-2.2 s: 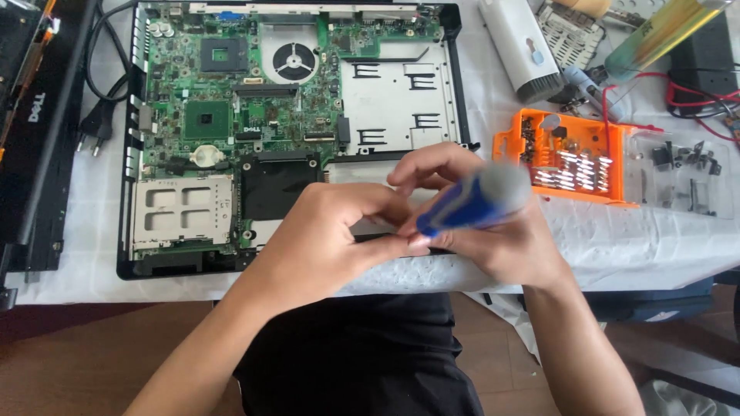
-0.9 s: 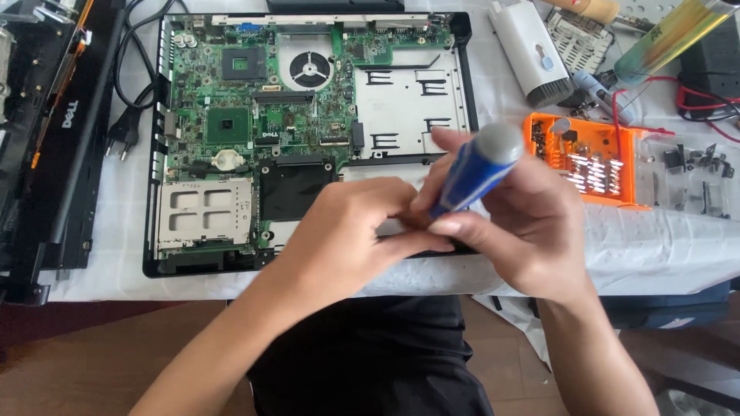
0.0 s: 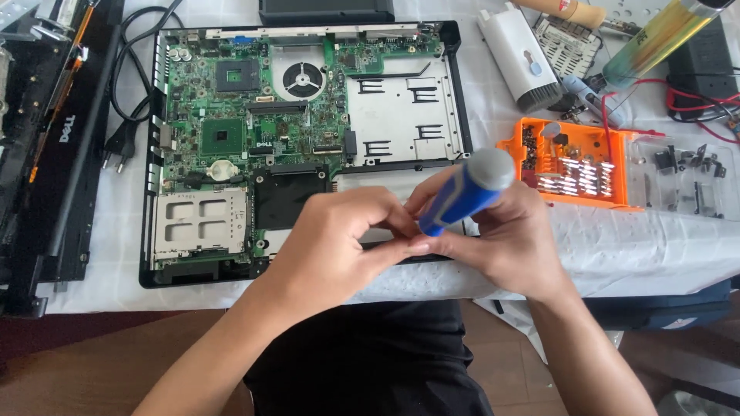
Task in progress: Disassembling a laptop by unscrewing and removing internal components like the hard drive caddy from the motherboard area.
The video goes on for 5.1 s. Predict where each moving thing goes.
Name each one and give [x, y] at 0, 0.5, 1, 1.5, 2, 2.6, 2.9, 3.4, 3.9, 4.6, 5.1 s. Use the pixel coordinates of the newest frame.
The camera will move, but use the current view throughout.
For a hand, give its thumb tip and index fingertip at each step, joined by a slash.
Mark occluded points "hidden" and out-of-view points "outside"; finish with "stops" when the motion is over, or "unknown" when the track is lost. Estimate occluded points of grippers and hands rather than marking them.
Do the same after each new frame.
blue and grey screwdriver: [459, 198] [457, 192] [456, 181] [474, 191] [486, 183] [538, 156] [550, 158] [518, 159] [465, 177] [458, 196] [458, 188]
left hand: [429, 252]/[417, 239] [430, 250]/[415, 241] [429, 252]/[422, 240] [424, 245]/[427, 241] [434, 259]/[418, 232] [374, 248]/[387, 258] [378, 244]/[385, 258] [410, 248]/[419, 229] [415, 245]/[413, 241] [408, 238]/[406, 241] [421, 244]/[410, 243]
right hand: [417, 242]/[421, 215] [424, 240]/[424, 228] [419, 232]/[406, 232] [431, 231]/[403, 233] [418, 239]/[413, 216] [450, 199]/[443, 159] [458, 197]/[450, 164] [435, 213]/[425, 177] [409, 232]/[403, 200] [409, 242]/[403, 217] [409, 249]/[425, 222]

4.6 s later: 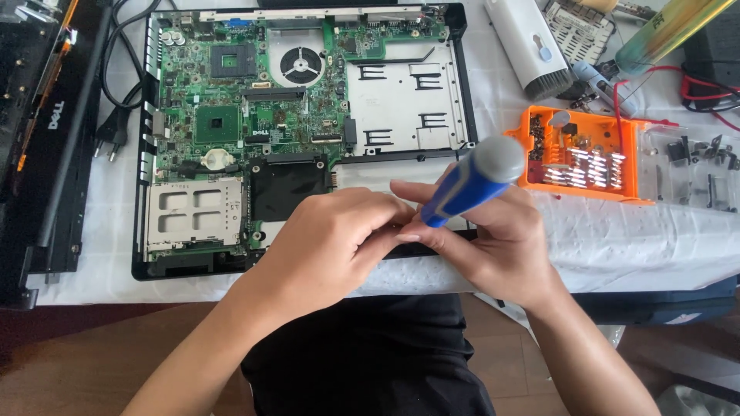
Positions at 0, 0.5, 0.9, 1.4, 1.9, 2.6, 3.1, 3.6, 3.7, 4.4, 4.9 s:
blue and grey screwdriver: [462, 187] [463, 179] [475, 184] [476, 163] [459, 171] [482, 183] [456, 174] [435, 181] [460, 187] [501, 190] [453, 188]
left hand: [409, 231]/[407, 234] [423, 237]/[411, 236] [431, 243]/[413, 236] [420, 233]/[396, 237] [423, 242]/[423, 227] [427, 236]/[413, 227] [426, 239]/[409, 224] [426, 244]/[408, 235] [428, 238]/[411, 227] [429, 245]/[434, 240] [427, 245]/[433, 239]
right hand: [410, 235]/[404, 208] [410, 242]/[427, 214] [424, 240]/[431, 213] [430, 231]/[428, 201] [436, 240]/[456, 190] [422, 245]/[416, 186] [414, 247]/[417, 202] [420, 241]/[416, 209] [416, 242]/[407, 206] [424, 239]/[413, 189] [418, 238]/[413, 199]

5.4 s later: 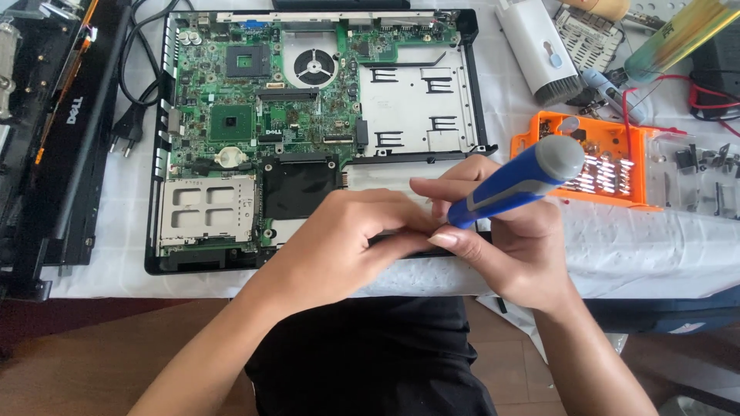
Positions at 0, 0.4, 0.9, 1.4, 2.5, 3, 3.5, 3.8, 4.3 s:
blue and grey screwdriver: [505, 188] [514, 187] [516, 188] [582, 152] [630, 149] [609, 201] [707, 142] [590, 140] [669, 122]
left hand: [432, 244]/[445, 233] [439, 243]/[427, 227] [437, 243]/[427, 236] [412, 246]/[408, 246] [415, 233]/[410, 235] [453, 201]/[452, 201] [467, 204]/[474, 174] [440, 219]/[431, 195] [516, 245]/[509, 232]
right hand: [439, 234]/[423, 189] [443, 237]/[423, 187] [440, 242]/[423, 168] [506, 184]/[467, 159] [547, 171]/[517, 186] [490, 214]/[479, 205] [591, 142]/[594, 131] [565, 156]/[582, 192] [633, 167]/[554, 190]

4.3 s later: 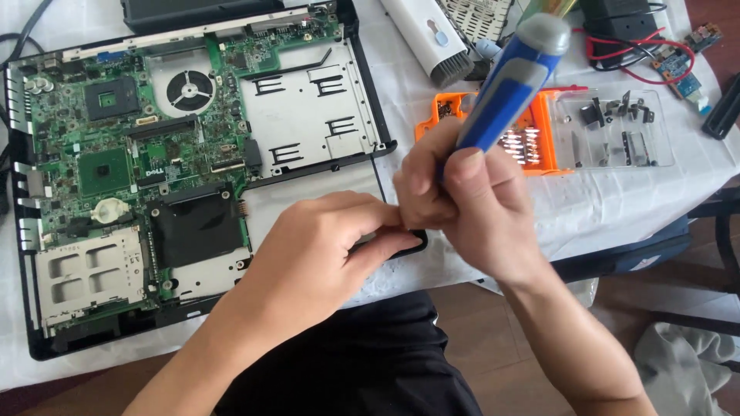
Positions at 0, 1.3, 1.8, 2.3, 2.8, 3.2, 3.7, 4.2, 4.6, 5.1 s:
blue and grey screwdriver: [499, 102] [477, 191] [445, 179] [457, 196] [457, 184] [460, 190] [443, 196] [443, 191] [433, 188] [456, 189]
left hand: [415, 245]/[410, 232] [473, 235]/[501, 160] [431, 221]/[435, 172] [430, 250]/[453, 214] [452, 255]/[443, 206] [470, 248]/[418, 191] [457, 258]/[494, 138] [476, 257]/[446, 190] [459, 250]/[426, 215] [476, 263]/[464, 183]
right hand: [466, 161]/[422, 189] [436, 229]/[436, 222] [423, 247]/[419, 199] [423, 228]/[426, 229] [425, 225]/[409, 230] [433, 222]/[423, 220] [427, 251]/[406, 230] [426, 230]/[407, 234] [417, 236]/[400, 223] [415, 229]/[405, 234]

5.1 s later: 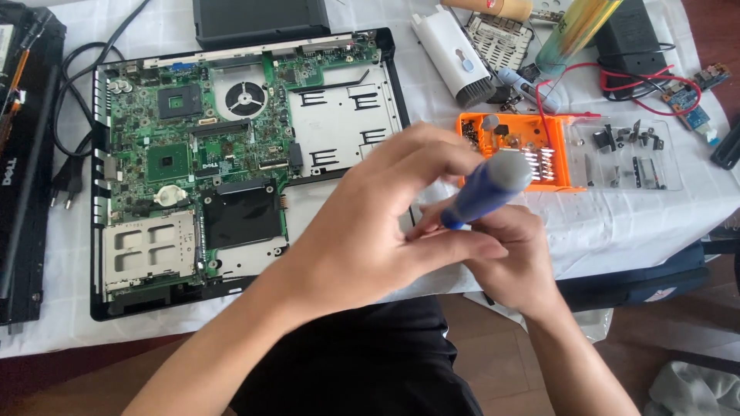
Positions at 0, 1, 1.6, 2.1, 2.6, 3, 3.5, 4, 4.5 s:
blue and grey screwdriver: [479, 194] [390, 149] [278, 146] [284, 157] [368, 201] [366, 203] [359, 202] [117, 178] outside
left hand: [494, 251]/[488, 185] [444, 196]/[432, 151] [345, 175]/[323, 145] [320, 180]/[323, 166] [382, 214]/[387, 187] [379, 213]/[383, 191] [370, 210]/[375, 182] [154, 197]/[156, 161] [17, 225]/[72, 164]
right hand: [439, 230]/[428, 236] [432, 243]/[431, 241] [435, 239]/[427, 234] [450, 229]/[447, 229] [438, 273]/[449, 246] [442, 254]/[444, 251] [461, 203]/[467, 207] [495, 145]/[480, 128] [319, 251]/[299, 230]

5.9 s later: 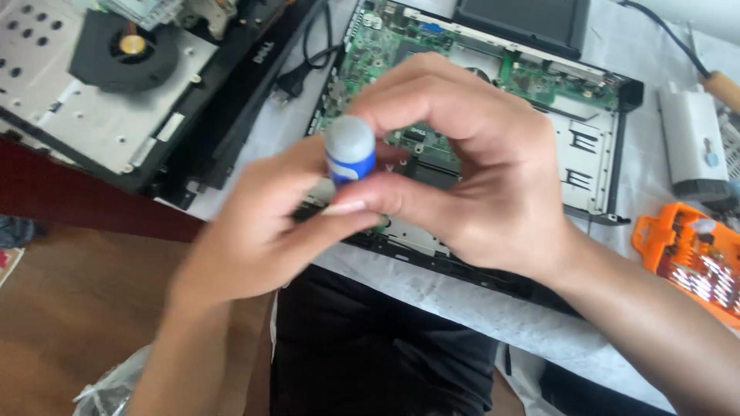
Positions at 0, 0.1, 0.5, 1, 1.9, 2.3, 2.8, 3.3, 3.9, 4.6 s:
blue and grey screwdriver: [350, 159] [349, 156] [377, 171] [378, 177] [350, 157] [376, 164] [342, 152] [330, 134] [320, 161] [337, 172]
left hand: [379, 217]/[394, 159] [360, 209]/[388, 180] [398, 217]/[340, 180] [375, 229]/[392, 185] [381, 206]/[361, 159] [399, 206]/[359, 149] [372, 213]/[335, 220] [372, 219]/[349, 200] [363, 220]/[351, 209] [377, 220]/[338, 215]
right hand: [342, 203]/[348, 145] [351, 190]/[342, 138] [340, 226]/[340, 152] [354, 218]/[325, 111] [349, 222]/[332, 98] [337, 225]/[309, 119] [346, 220]/[315, 105] [352, 221]/[323, 170] [379, 225]/[360, 207] [366, 231]/[337, 216]

